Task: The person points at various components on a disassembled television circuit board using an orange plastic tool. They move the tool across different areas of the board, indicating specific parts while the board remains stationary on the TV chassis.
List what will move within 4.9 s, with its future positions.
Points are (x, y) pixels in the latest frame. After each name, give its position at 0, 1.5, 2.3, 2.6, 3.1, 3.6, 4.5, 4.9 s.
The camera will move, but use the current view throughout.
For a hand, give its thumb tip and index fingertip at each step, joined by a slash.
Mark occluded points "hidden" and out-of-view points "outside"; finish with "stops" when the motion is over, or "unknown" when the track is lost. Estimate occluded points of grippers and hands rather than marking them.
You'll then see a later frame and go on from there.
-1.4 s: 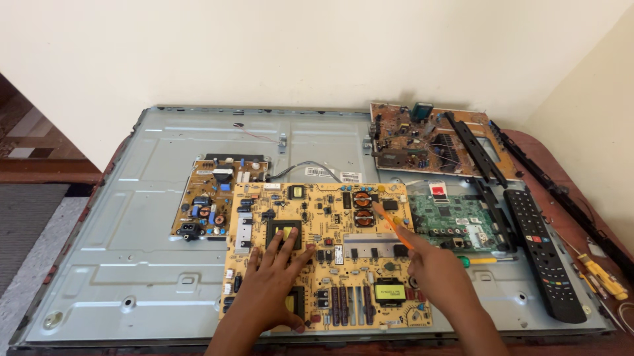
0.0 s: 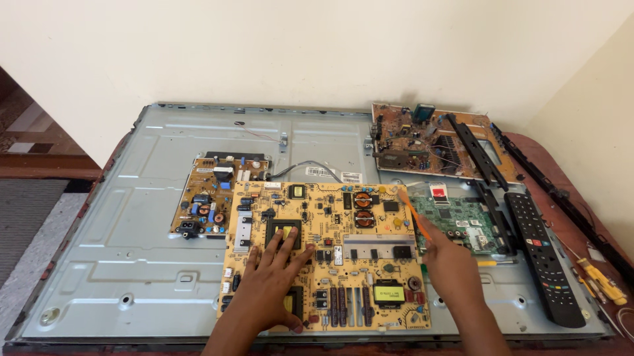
orange toothbrush: (418, 220) (378, 243) (382, 243) (390, 239) (392, 226) (387, 218) (322, 213) (327, 212)
right hand: (428, 245)/(424, 218) (410, 265)/(385, 243) (409, 262)/(386, 239) (420, 261)/(396, 234) (417, 251)/(396, 224) (401, 240)/(391, 214) (341, 244)/(335, 215) (344, 249)/(335, 214)

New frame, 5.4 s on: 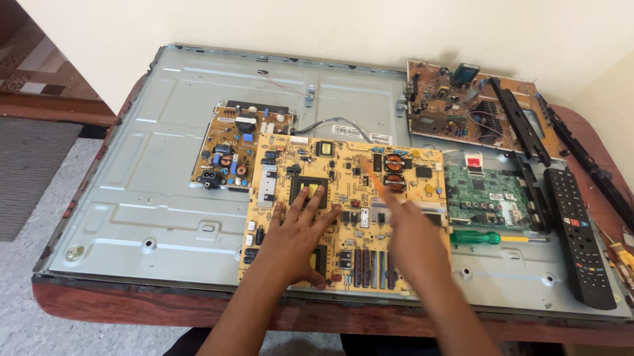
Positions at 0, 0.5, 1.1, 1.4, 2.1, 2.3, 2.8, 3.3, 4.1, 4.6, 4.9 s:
orange toothbrush: (379, 189) (394, 186) (373, 215) (369, 213) (404, 202) (405, 204) (396, 212) (406, 209) (387, 213) (386, 211) (393, 223)
left hand: (319, 295)/(338, 206) (322, 294)/(339, 206) (324, 295)/(340, 206) (324, 294)/(332, 195) (327, 294)/(334, 196) (324, 294)/(333, 198) (322, 292)/(336, 199) (323, 292)/(337, 200) (325, 294)/(332, 195) stops
right hand: (401, 229)/(387, 189) (413, 219)/(400, 186) (395, 234)/(376, 203) (404, 241)/(375, 209) (431, 228)/(409, 202) (433, 238)/(410, 200) (407, 243)/(399, 204) (421, 240)/(414, 206) (420, 242)/(396, 215) (422, 238)/(394, 209) (425, 244)/(398, 218)

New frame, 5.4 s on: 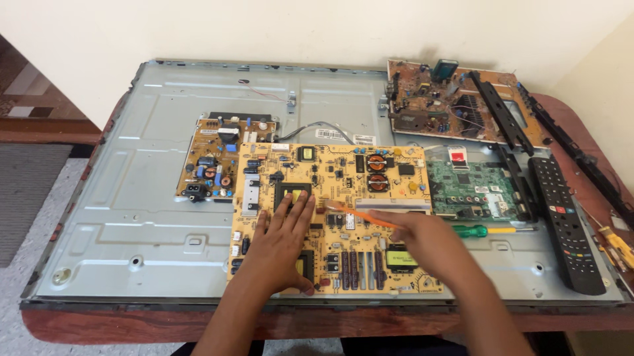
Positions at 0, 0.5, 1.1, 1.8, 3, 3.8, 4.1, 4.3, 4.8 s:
orange toothbrush: (369, 218) (364, 224) (388, 228) (366, 228) (370, 251) (367, 266) (384, 265) (368, 268) (378, 274)
right hand: (398, 235)/(373, 213) (394, 238)/(368, 222) (423, 239)/(395, 222) (401, 244)/(374, 226) (402, 263)/(373, 247) (404, 274)/(369, 257) (413, 271)/(386, 256) (405, 273)/(373, 262) (415, 275)/(383, 263)

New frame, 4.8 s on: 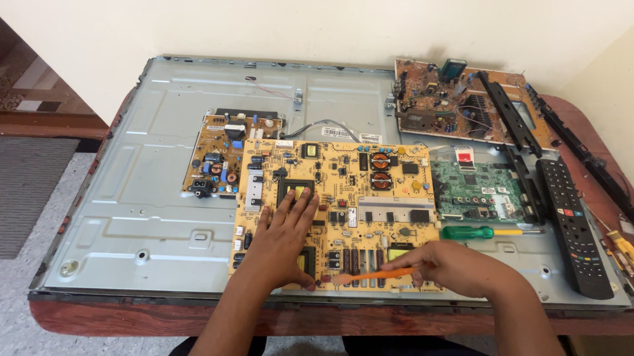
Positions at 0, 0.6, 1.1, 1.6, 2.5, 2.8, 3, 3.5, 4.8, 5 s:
orange toothbrush: (380, 274) (393, 276) (390, 265) (375, 249) (365, 249) (371, 268) (362, 247) (367, 271) (371, 277) (374, 278)
left hand: (312, 297)/(314, 197) (310, 296)/(314, 198) (311, 297)/(314, 197) (311, 296)/(315, 197) (311, 297)/(314, 198) (284, 293)/(289, 203) (282, 292)/(285, 201) stops
right hand: (418, 276)/(385, 263) (431, 277)/(416, 275) (424, 271)/(400, 258) (411, 264)/(379, 244) (404, 263)/(371, 247) (407, 274)/(375, 260) (399, 261)/(364, 244) (409, 278)/(372, 265) (404, 280)/(374, 271) (410, 283)/(380, 273)

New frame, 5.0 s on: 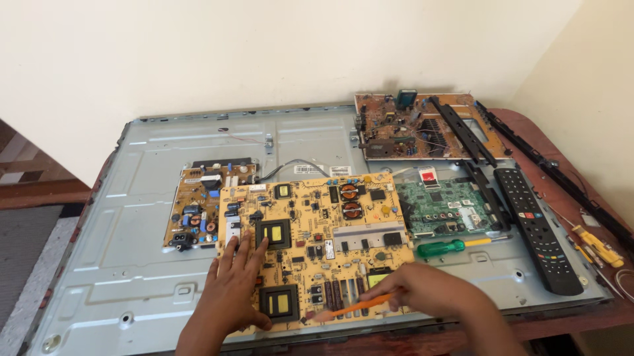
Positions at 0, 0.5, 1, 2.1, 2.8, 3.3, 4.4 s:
orange toothbrush: (359, 306) (359, 301) (353, 298) (373, 295) (358, 301) (332, 297) (301, 299)
left hand: (267, 334)/(264, 240) (266, 334)/(263, 239) (266, 334)/(264, 240) (261, 281)/(260, 246) (267, 338)/(261, 244) stops
right hand: (394, 305)/(365, 299) (388, 303)/(361, 297) (391, 297)/(360, 292) (371, 296)/(362, 295) (394, 301)/(371, 292) (370, 301)/(338, 288) (344, 300)/(307, 290)

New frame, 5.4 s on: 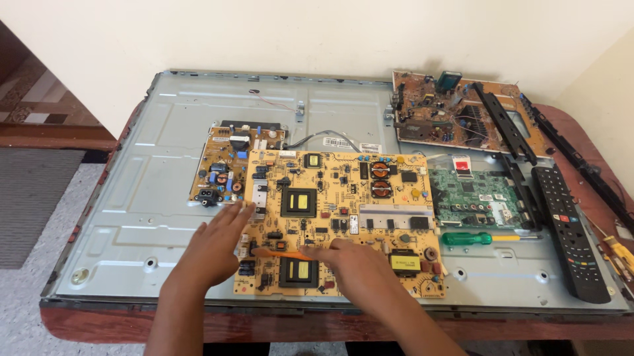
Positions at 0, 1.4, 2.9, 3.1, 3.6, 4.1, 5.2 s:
orange toothbrush: (294, 255) (288, 289) (285, 231) (291, 233) (297, 236) (291, 239) (278, 248)
left hand: (220, 255)/(252, 205) (237, 248)/(239, 200) (232, 261)/(238, 213) (239, 265)/(238, 212) (251, 262)/(237, 199) (248, 266)/(239, 200) (249, 268)/(238, 199)
right hand: (338, 271)/(305, 251) (328, 290)/(299, 283) (319, 253)/(293, 231) (330, 250)/(301, 233) (330, 249)/(308, 235) (324, 253)/(299, 238) (319, 268)/(291, 247)

